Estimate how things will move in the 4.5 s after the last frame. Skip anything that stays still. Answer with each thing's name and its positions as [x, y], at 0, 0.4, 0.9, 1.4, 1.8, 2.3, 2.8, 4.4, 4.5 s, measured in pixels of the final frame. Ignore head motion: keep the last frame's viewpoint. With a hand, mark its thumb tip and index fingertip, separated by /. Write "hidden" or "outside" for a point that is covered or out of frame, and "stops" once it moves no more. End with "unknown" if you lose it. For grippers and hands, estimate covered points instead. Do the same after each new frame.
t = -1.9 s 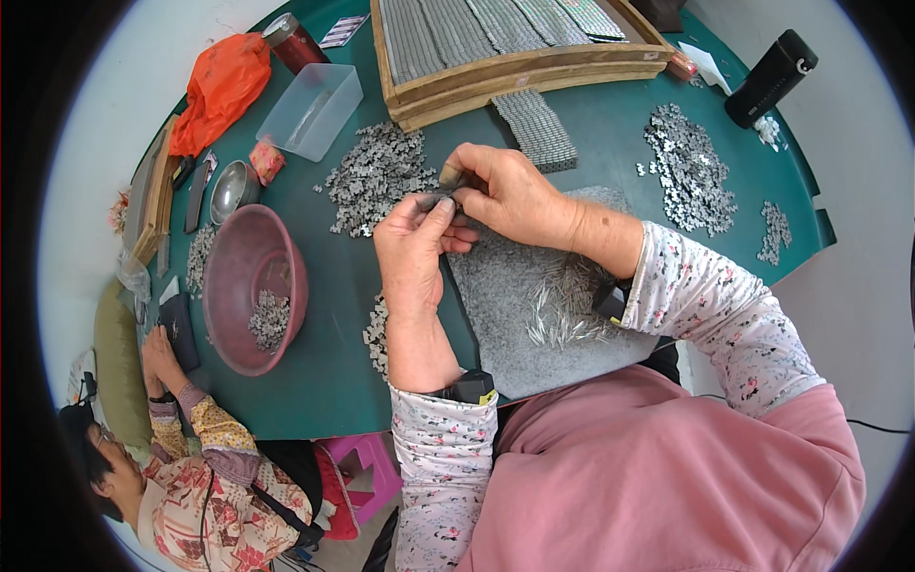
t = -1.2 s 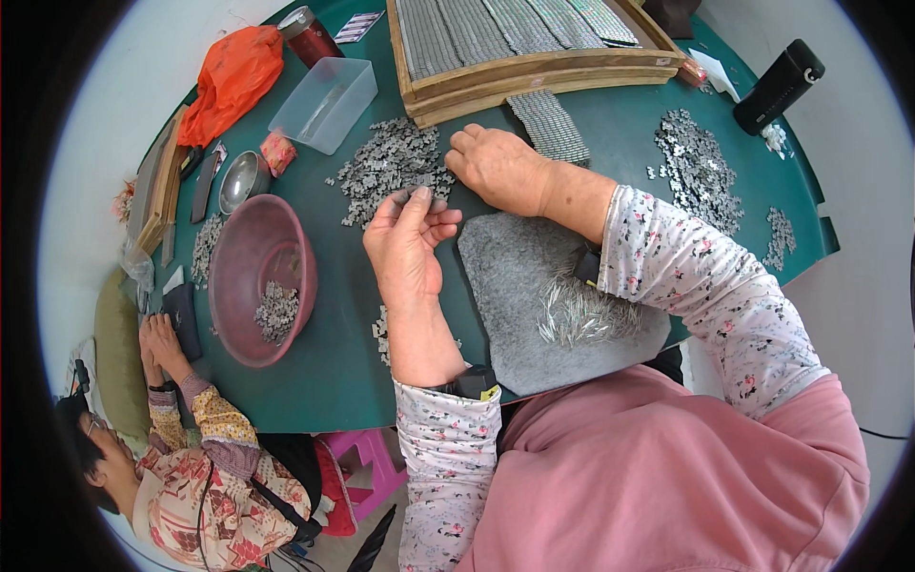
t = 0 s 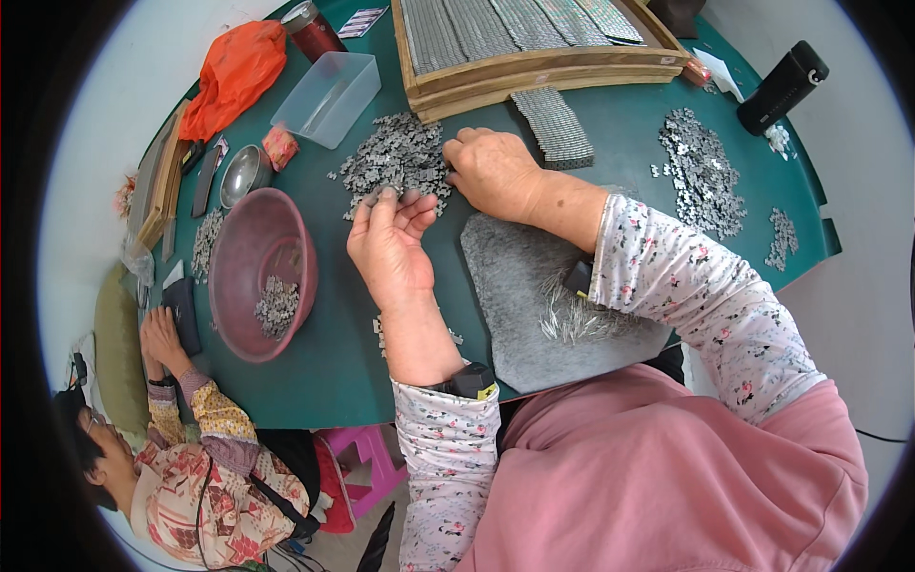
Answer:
short silver link watch band: [390, 197] [407, 191] [429, 192] [502, 202] [512, 206] [496, 209] [507, 211] [477, 197] [476, 197]
left hand: [385, 187]/[391, 188] [401, 181]/[407, 182] [428, 179]/[431, 181] [501, 202]/[501, 196] [519, 209]/[520, 209] [499, 206]/[504, 209] [512, 212]/[515, 206] [479, 197]/[484, 199] [478, 197]/[483, 199]
right hand: [458, 175]/[458, 162] [470, 178]/[460, 166] [508, 230]/[498, 218] [523, 209]/[523, 200] [554, 218]/[553, 208] [576, 247]/[574, 238] [557, 216]/[550, 199] [548, 248]/[545, 238] [549, 263]/[546, 252]

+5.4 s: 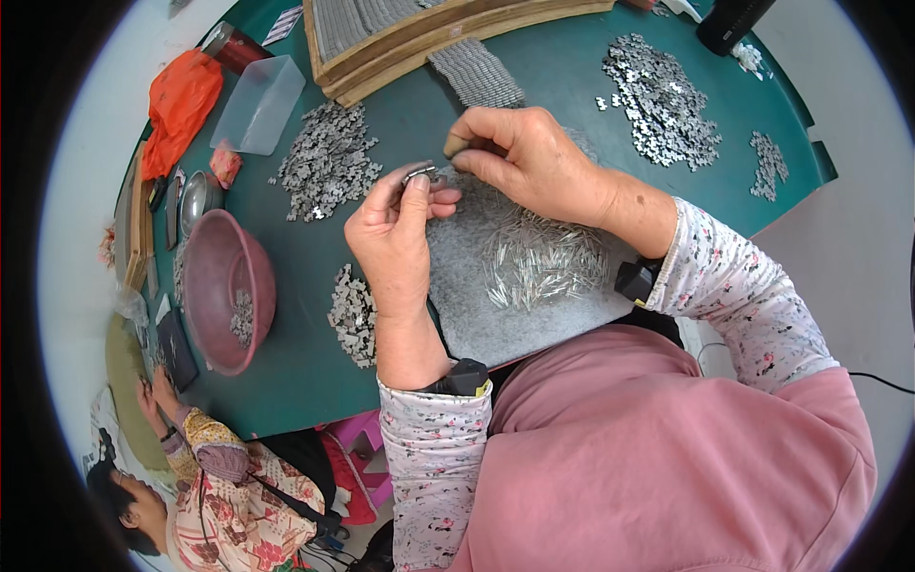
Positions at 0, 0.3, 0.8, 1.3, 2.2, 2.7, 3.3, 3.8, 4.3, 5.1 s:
short silver link watch band: [422, 173] [433, 177] [436, 184] [441, 184] [418, 172] [449, 179] [458, 184] [454, 187] [456, 177] [450, 177]
left hand: [421, 176]/[426, 164] [434, 178]/[438, 164] [444, 182]/[447, 176] [426, 173]/[444, 165] [415, 177]/[428, 169] [446, 183]/[460, 172] [461, 188]/[467, 176] [448, 185]/[461, 176] [433, 178]/[454, 168] [434, 173]/[452, 172]
right hand: [465, 166]/[460, 154] [443, 160]/[439, 152] [453, 171]/[445, 153] [455, 194]/[434, 164] [507, 205]/[511, 189] [469, 159]/[479, 151] [465, 171]/[468, 157] [469, 215]/[441, 168] [457, 198]/[434, 158] [457, 195]/[420, 159]

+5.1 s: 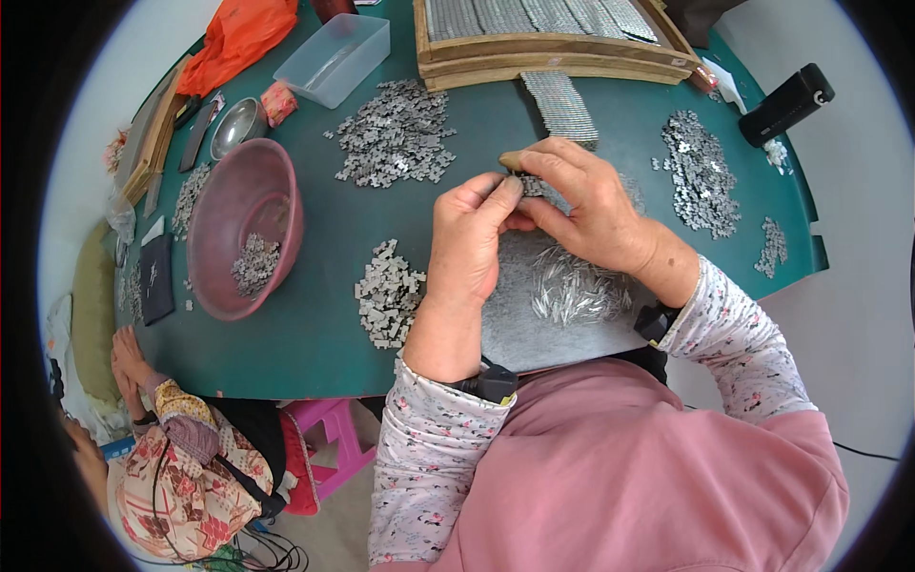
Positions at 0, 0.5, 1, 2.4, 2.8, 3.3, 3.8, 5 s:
short silver link watch band: [529, 186] [528, 180] [503, 162] [457, 168] [480, 175] [508, 183] [523, 188] [528, 195]
left hand: [514, 178]/[528, 182] [505, 174]/[528, 168] [503, 163]/[513, 167] [472, 161]/[474, 164] [498, 174]/[498, 172] [522, 186]/[523, 185] [537, 191]/[538, 188] [536, 198]/[540, 190]
right hand: [531, 204]/[513, 161] [528, 194]/[518, 162] [513, 203]/[502, 147] [528, 204]/[534, 192] [517, 197]/[516, 177] [540, 188]/[530, 166] [552, 193]/[543, 173] [559, 195]/[555, 182]

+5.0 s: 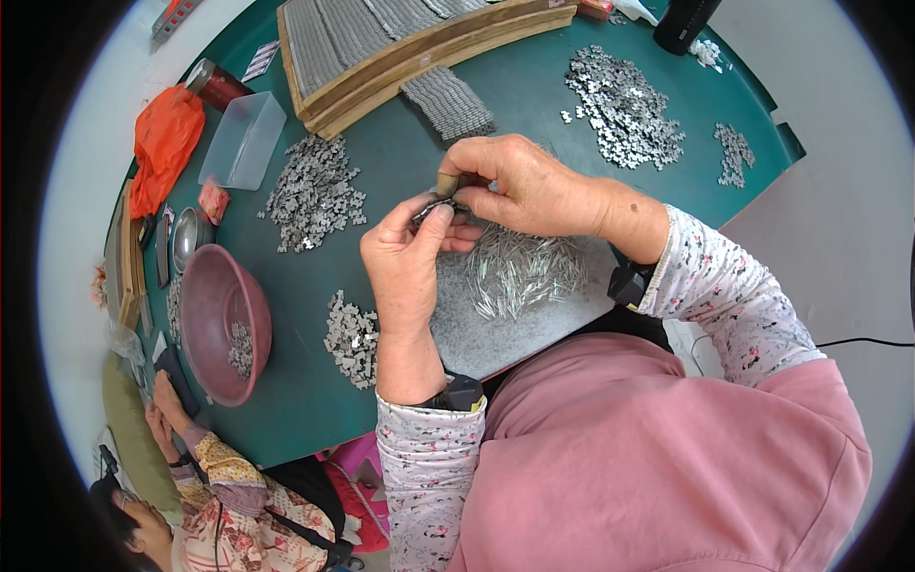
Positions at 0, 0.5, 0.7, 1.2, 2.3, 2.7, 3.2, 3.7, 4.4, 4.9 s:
short silver link watch band: [435, 207] [439, 209] [442, 209] [444, 216] [443, 212] [446, 208] [450, 220] [435, 202] [421, 210] [427, 204]
left hand: [444, 206]/[448, 195] [449, 209]/[452, 198] [454, 211]/[457, 199] [458, 215]/[459, 212] [436, 205]/[443, 198] [427, 204]/[443, 206] [441, 214]/[450, 214] [407, 190]/[437, 197] [433, 202]/[440, 206] [438, 203]/[442, 200]
right hand: [462, 196]/[453, 185] [465, 193]/[449, 184] [468, 194]/[450, 180] [471, 206]/[456, 191] [460, 225]/[448, 192] [453, 221]/[440, 192] [466, 229]/[451, 205] [572, 119]/[574, 112] [532, 173]/[533, 158] [463, 197]/[460, 182]

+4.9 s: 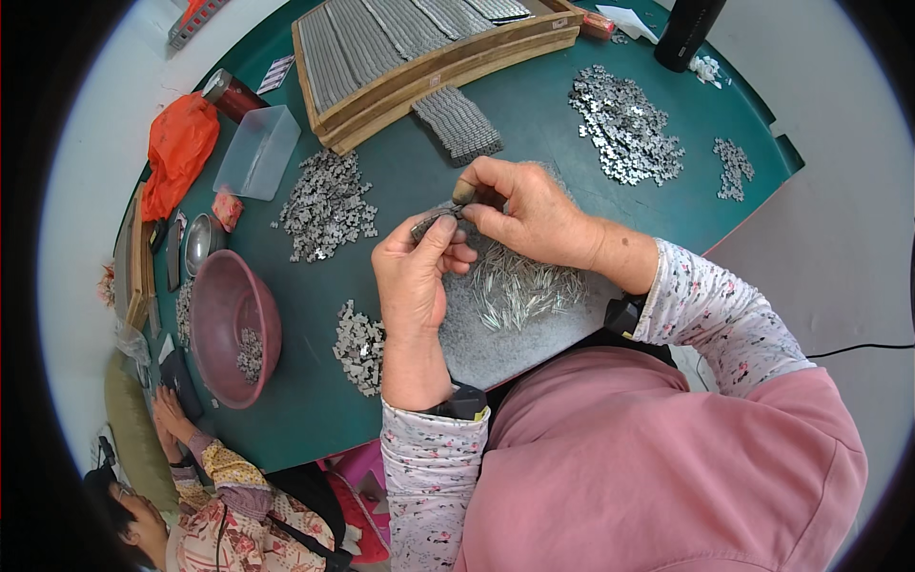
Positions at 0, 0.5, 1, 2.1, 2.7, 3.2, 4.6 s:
short silver link watch band: [437, 217] [427, 229] [420, 228] [437, 224] [428, 224] [453, 226] [469, 235]
left hand: [448, 217]/[451, 214] [439, 222]/[441, 216] [433, 216]/[437, 216] [453, 218]/[457, 211] [444, 219]/[444, 212] [468, 224]/[472, 214] [484, 233]/[489, 230]
right hand: [471, 212]/[469, 197] [496, 202]/[479, 189] [583, 130]/[583, 123] [483, 213]/[474, 197] [503, 228]/[502, 219] [500, 206]/[482, 199] [493, 253]/[486, 218]

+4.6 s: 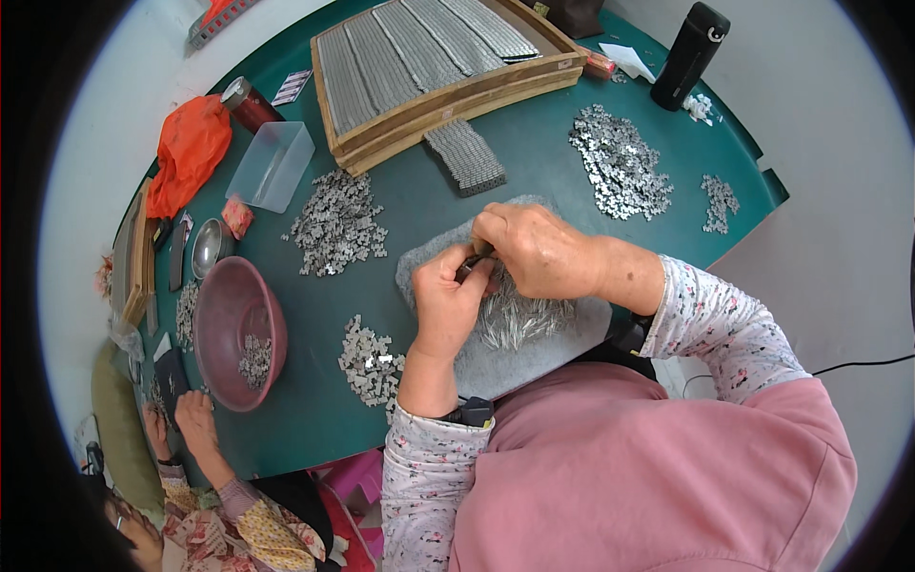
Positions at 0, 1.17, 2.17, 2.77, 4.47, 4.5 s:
short silver link watch band: [472, 262] [450, 244] [424, 250] [419, 247] [450, 260] [449, 259]
left hand: [485, 260]/[490, 258] [449, 243]/[457, 240] [441, 240]/[449, 242] [430, 241]/[437, 240] [470, 253]/[475, 254] [470, 252]/[475, 253]
right hand: [493, 279]/[489, 247] [466, 257]/[458, 231] [493, 228]/[486, 211] [503, 269]/[494, 258] [473, 249]/[468, 236] [475, 251]/[469, 236]

